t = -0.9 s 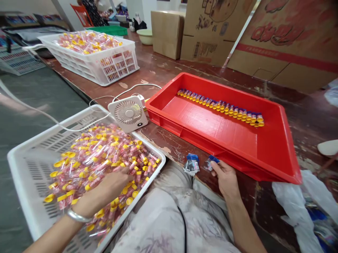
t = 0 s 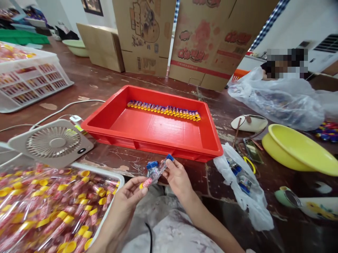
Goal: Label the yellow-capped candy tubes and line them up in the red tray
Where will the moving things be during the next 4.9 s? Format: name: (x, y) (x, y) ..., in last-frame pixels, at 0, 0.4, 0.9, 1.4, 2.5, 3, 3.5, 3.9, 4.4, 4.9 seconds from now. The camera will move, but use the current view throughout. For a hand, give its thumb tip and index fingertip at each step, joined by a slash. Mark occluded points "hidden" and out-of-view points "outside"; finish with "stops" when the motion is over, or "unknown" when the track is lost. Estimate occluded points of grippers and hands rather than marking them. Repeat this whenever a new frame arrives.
yellow-capped candy tube: (146, 183) (149, 182) (151, 177) (149, 173) (153, 156) (162, 105) (167, 106) hidden hidden hidden
blue and clear label sleeve: (165, 164) (163, 166) (156, 167) (154, 168) (157, 152) (164, 103) (168, 104) hidden hidden hidden
blue and clear label sleeve: hidden hidden hidden hidden hidden hidden hidden (155, 168) (156, 168) (166, 163)
left hand: (149, 187)/(146, 179) (152, 186)/(150, 179) (154, 184)/(149, 173) (148, 178)/(146, 172) (151, 156)/(147, 156) (163, 99)/(160, 98) (169, 100)/(166, 101) (149, 159)/(148, 159) (150, 182)/(154, 173) (82, 199)/(87, 204)
right hand: (166, 160)/(166, 161) (163, 164)/(163, 165) (153, 172)/(150, 171) (152, 173)/(149, 172) (161, 161)/(155, 155) unknown

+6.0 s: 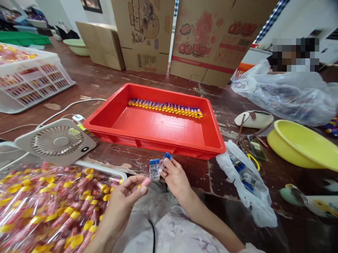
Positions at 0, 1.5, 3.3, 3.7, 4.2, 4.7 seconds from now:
yellow-capped candy tube: (144, 184) (149, 170) (163, 102) hidden hidden hidden
blue and clear label sleeve: (165, 162) (152, 166) (164, 101) hidden hidden hidden
left hand: (148, 185)/(146, 178) (148, 175)/(145, 171) (168, 95)/(165, 95) (148, 166)/(150, 164) (150, 185)/(158, 175) (151, 184)/(159, 174)
right hand: (165, 160)/(165, 161) (150, 172)/(147, 173) unknown

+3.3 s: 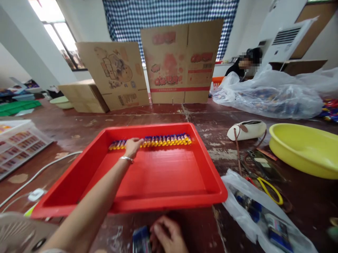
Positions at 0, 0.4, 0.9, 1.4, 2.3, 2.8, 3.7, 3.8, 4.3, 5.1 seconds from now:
yellow-capped candy tube: hidden hidden hidden hidden hidden outside outside outside outside (121, 231)
blue and clear label sleeve: hidden (140, 247) (141, 244) (142, 243) (159, 232) (147, 243) outside outside outside (124, 224)
left hand: (145, 134)/(143, 134) outside outside outside outside outside outside outside outside (107, 246)/(108, 240)

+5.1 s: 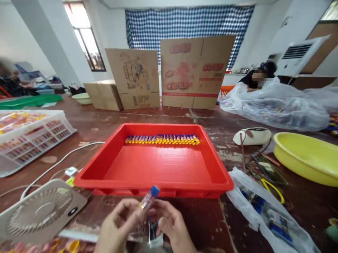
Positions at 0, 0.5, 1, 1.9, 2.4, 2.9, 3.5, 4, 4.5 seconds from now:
yellow-capped candy tube: (148, 200) (153, 136) (155, 138) hidden hidden hidden hidden hidden hidden
blue and clear label sleeve: (151, 195) (154, 135) (156, 136) hidden hidden hidden hidden hidden hidden
yellow-capped candy tube: hidden hidden hidden hidden hidden hidden outside (148, 252) (153, 237)
blue and clear label sleeve: hidden hidden hidden (159, 220) (172, 210) (169, 213) (168, 216) (164, 222) (159, 224)
left hand: (143, 205)/(139, 205) (154, 132)/(151, 132) (156, 131)/(154, 132) (149, 252)/(157, 230) outside outside outside/(138, 246) outside/(150, 244) outside/(150, 231)

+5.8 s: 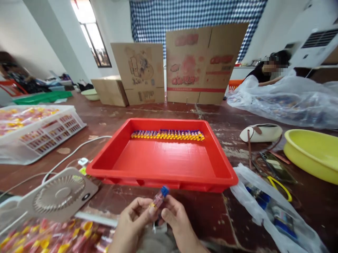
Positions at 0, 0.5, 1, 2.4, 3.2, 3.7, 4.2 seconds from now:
yellow-capped candy tube: (158, 200) (158, 155) (158, 131) hidden hidden hidden hidden
blue and clear label sleeve: (161, 195) (160, 152) (159, 129) hidden hidden hidden hidden

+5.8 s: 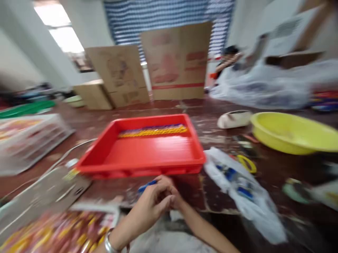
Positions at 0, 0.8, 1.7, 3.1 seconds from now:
blue and clear label sleeve: hidden (150, 190) (140, 191) (131, 197)
yellow-capped candy tube: hidden hidden (135, 213) (127, 205)
left hand: (174, 201)/(177, 200) (71, 229)/(81, 222) (136, 221)/(139, 211) (125, 208)/(128, 203)

